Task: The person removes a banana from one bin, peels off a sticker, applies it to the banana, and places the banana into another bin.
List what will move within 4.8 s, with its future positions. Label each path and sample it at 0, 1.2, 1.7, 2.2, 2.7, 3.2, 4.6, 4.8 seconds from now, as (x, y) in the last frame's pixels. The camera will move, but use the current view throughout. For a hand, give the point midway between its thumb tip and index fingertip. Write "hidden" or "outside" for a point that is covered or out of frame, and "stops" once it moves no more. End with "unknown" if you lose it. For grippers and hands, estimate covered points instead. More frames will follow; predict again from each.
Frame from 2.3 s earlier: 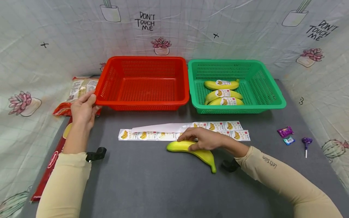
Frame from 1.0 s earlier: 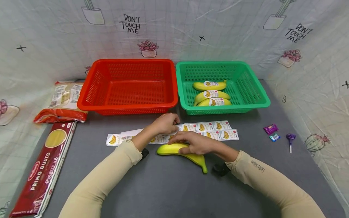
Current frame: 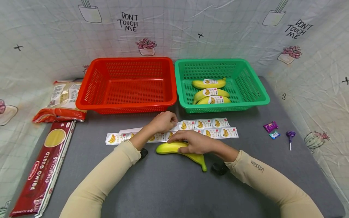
right hand: (171, 147) (184, 124) (182, 125) (183, 125) (188, 124) (188, 124) (192, 131) (193, 134)

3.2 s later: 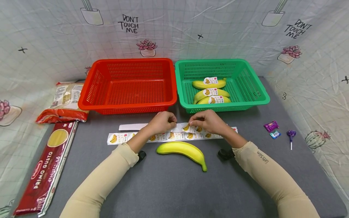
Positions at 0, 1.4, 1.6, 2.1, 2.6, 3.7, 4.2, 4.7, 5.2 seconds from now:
white banana label sticker: (189, 128) (186, 125) (185, 128) (185, 144) (182, 146) stops
left hand: (175, 124) (178, 126) (177, 128) (175, 142) (173, 146) stops
right hand: (189, 124) (192, 130) (193, 133) (193, 150) (191, 152) (186, 148) (186, 148) (215, 111) (271, 89)

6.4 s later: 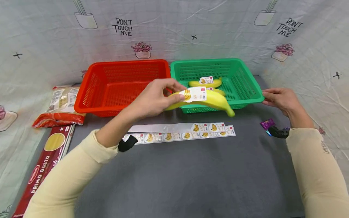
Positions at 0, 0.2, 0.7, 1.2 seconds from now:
yellow banana with long green stem: (201, 97) (214, 73) (221, 72) hidden
white banana label sticker: (195, 94) (208, 70) (218, 70) hidden
left hand: (185, 96) (199, 71) (210, 69) unknown

